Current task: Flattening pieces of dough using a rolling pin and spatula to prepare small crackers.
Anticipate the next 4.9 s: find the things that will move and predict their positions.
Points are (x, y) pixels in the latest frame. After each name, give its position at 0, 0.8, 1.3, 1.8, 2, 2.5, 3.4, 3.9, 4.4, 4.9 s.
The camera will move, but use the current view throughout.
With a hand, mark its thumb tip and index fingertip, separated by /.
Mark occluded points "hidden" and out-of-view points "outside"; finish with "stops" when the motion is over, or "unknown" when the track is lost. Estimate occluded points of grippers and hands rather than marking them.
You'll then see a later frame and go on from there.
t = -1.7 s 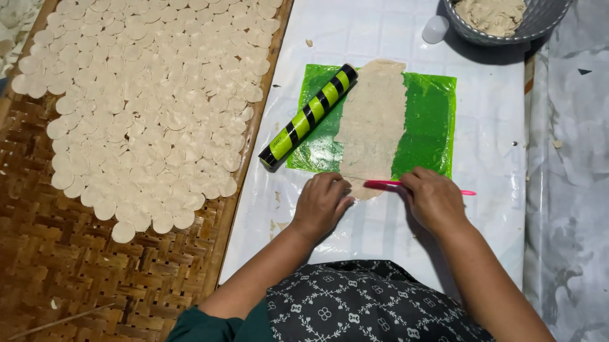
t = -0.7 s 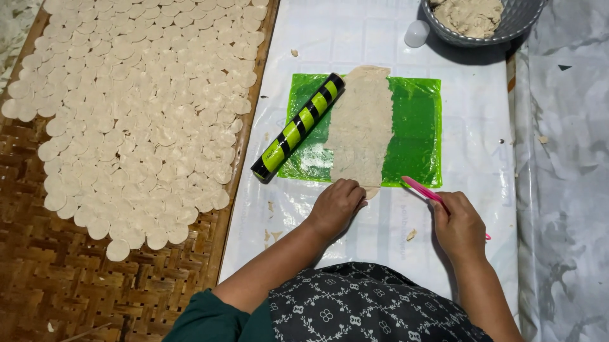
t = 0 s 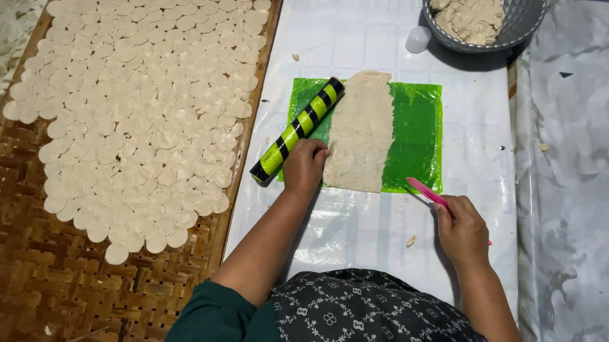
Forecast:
green and black striped rolling pin: (297, 130) (296, 110) (294, 109) (295, 106) (294, 108) (292, 110) (292, 127) (292, 127) (292, 114) (283, 107)
pink plastic spatula: (443, 203) (391, 76) (415, 75) (433, 68) (410, 67) (371, 114) (354, 164) (482, 160) (488, 179) (488, 179)
thin strip of trimmed dough: (371, 75) (371, 75) (371, 75) (371, 75) (372, 71) (341, 135) (338, 164) (338, 155) (333, 149) (333, 149)
left hand: (327, 151)/(323, 149) (289, 148)/(289, 123) (289, 146)/(288, 120) (289, 144)/(288, 118) (289, 144)/(287, 118) (289, 147)/(287, 120) (332, 150)/(332, 155) (327, 153)/(318, 150) (294, 149)/(277, 131) (285, 150)/(270, 134)
right hand: (440, 205)/(440, 201) (385, 85)/(390, 80) (421, 79)/(412, 77) (404, 75)/(438, 64) (379, 73)/(413, 74) (350, 135)/(377, 117) (353, 166)/(363, 165) (477, 178)/(485, 163) (343, 155)/(342, 141) (330, 152)/(332, 143)

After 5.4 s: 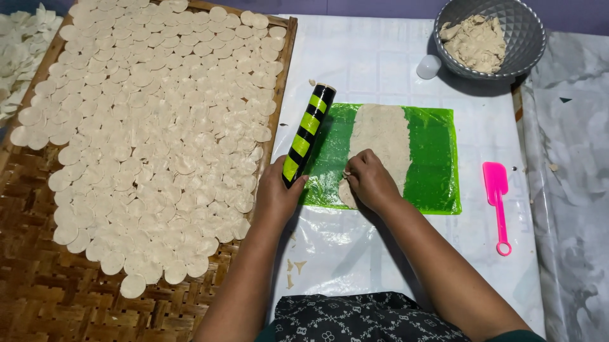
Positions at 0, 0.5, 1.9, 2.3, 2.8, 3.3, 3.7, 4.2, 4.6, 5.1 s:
green and black striped rolling pin: (306, 138) (312, 139) (359, 161) (350, 189) (350, 201) (358, 155) (364, 142) (359, 148) (414, 123) (378, 140)
left hand: (306, 178)/(289, 157) (307, 181)/(289, 156) (337, 126)/(325, 104) (330, 192)/(319, 161) (302, 203)/(316, 181) (335, 137)/(330, 118) (341, 105)/(333, 88) (313, 110)/(317, 104) (335, 129)/(334, 123) (319, 143)/(324, 124)
right hand: (347, 176)/(349, 171) (362, 161)/(361, 149) (376, 130)/(387, 111) (368, 202)/(391, 170) (383, 216)/(382, 190) (375, 154)/(398, 136) (384, 114)/(396, 97) (379, 171)/(388, 146) (424, 163)/(446, 145) (398, 167)/(412, 141)

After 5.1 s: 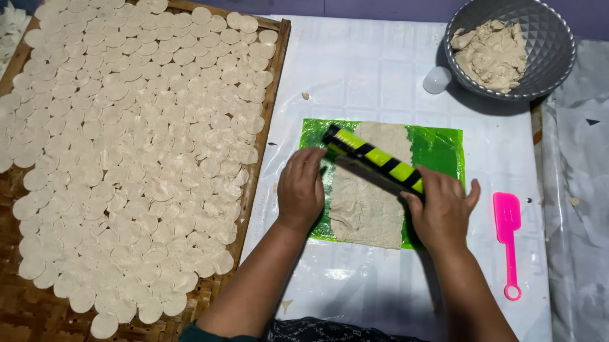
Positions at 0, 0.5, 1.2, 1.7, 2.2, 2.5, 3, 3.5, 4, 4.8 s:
green and black striped rolling pin: (383, 163) (366, 153) (357, 128) (363, 147) (376, 110) (373, 102) (357, 183) (356, 217) (356, 257) (366, 221)
left hand: (315, 169)/(321, 148) (337, 121)/(332, 104) (319, 75)/(311, 52) (335, 147)/(328, 120) (344, 74)/(334, 53) (329, 44)/(320, 32) (319, 122)/(296, 97) (323, 194)/(316, 167) (307, 262)/(313, 236) (338, 193)/(330, 167)
right hand: (403, 195)/(421, 168) (391, 136)/(400, 121) (387, 145)/(386, 119) (375, 159)/(391, 128) (397, 63)/(410, 60) (396, 118)/(403, 95) (377, 202)/(386, 174) (383, 205)/(396, 177) (394, 280)/(399, 249) (394, 202)/(400, 181)

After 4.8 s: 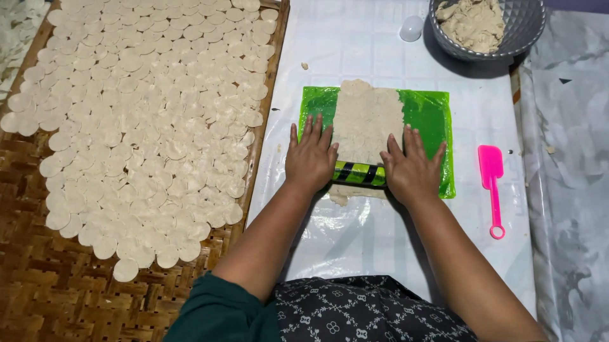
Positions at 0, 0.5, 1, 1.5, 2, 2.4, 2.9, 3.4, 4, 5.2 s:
green and black striped rolling pin: (362, 175) (363, 170) (362, 175) (364, 206) (462, 147) (481, 167) stops
pink plastic spatula: (493, 185) (493, 185) (493, 185) (493, 185) (493, 185) (506, 185) (548, 130) (503, 29) (492, 41) (483, 39)
left hand: (335, 144)/(328, 125) (335, 140)/(325, 116) (333, 150)/(324, 126) (331, 211)/(329, 183) (331, 187)/(317, 159) (322, 179)/(306, 156) (322, 178)/(305, 152) (319, 176)/(305, 152) (318, 174)/(302, 152) (319, 168)/(306, 147)
right hand: (386, 154)/(391, 137) (388, 146)/(394, 125) (387, 158)/(395, 137) (386, 224)/(395, 193) (452, 195)/(485, 181) (500, 194)/(514, 181) (548, 132)/(557, 127) (502, 31)/(507, 26) (487, 56)/(493, 46) (479, 27)/(482, 45)

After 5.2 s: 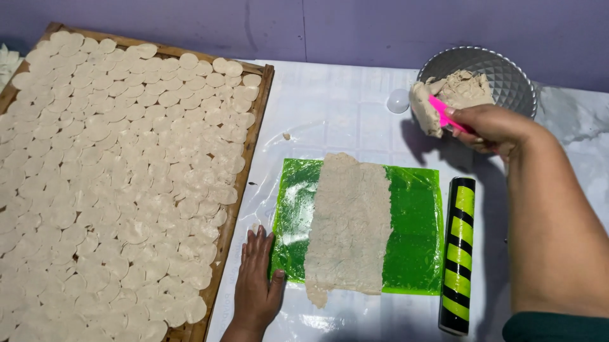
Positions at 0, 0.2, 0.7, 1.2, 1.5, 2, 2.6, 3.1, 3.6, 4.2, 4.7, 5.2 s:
green and black striped rolling pin: (459, 255) (459, 255) (459, 255) (459, 255) (459, 255) (435, 233) (322, 245) (328, 215) (332, 203) (326, 236) (326, 244) (331, 204)
pink plastic spatula: (459, 123) (398, 180) (341, 239) (490, 268) (491, 288) stops
scoop-sized lump of dough: (424, 108) (363, 171) (308, 226) (308, 226) (308, 226) (308, 226) (305, 227) (311, 233) (316, 227) (306, 220) (307, 226) (313, 228)
left hand: (282, 263)/(270, 233) (273, 268)/(272, 237) (281, 238)/(279, 214) (333, 214)/(319, 182) (343, 222)/(329, 186) (265, 197)/(268, 173) (287, 236)/(279, 207) (300, 186)/(292, 162) (301, 157)/(287, 135) (293, 230)/(280, 202) (293, 241)/(281, 211) (301, 163)/(290, 142)
right hand: (454, 113)/(457, 132) (394, 172)/(393, 189) (346, 253)/(344, 245) (489, 285)/(494, 264) (488, 308)/(502, 281) (433, 281)/(458, 264) (331, 267)/(334, 230) (334, 199)/(344, 179) (340, 165)/(356, 142) (332, 232)/(353, 201) (333, 247)/(357, 212) (336, 172)/(348, 149)

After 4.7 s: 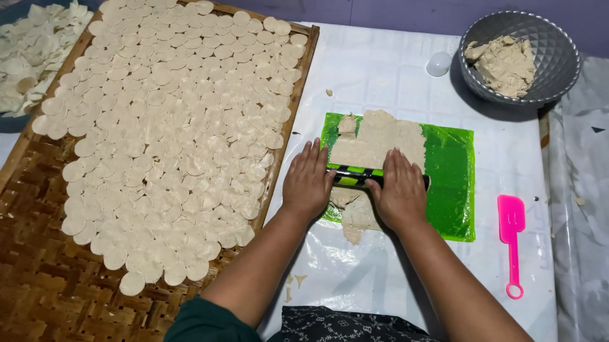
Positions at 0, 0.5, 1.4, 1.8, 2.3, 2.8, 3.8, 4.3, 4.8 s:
green and black striped rolling pin: (362, 178) (366, 145) (362, 171) (362, 179) (360, 196) (356, 223) (360, 186) (365, 177) (361, 197)
scoop-sized lump of dough: (345, 160) (349, 168) (345, 154) (345, 158) (347, 170) (345, 181) (344, 165) (346, 190) (347, 172)
left hand: (333, 170)/(324, 146) (343, 107)/(333, 90) (333, 159)/(325, 139) (330, 130)/(319, 117) (329, 162)/(317, 137) (324, 218)/(316, 192) (333, 156)/(324, 131) (337, 137)/(320, 111) (328, 184)/(326, 155)
right hand: (367, 180)/(392, 151) (375, 115)/(386, 98) (373, 166)/(381, 144) (389, 139)/(398, 124) (383, 169)/(393, 152) (374, 229)/(400, 197) (384, 166)/(396, 145) (387, 141)/(399, 121) (388, 191)/(393, 169)

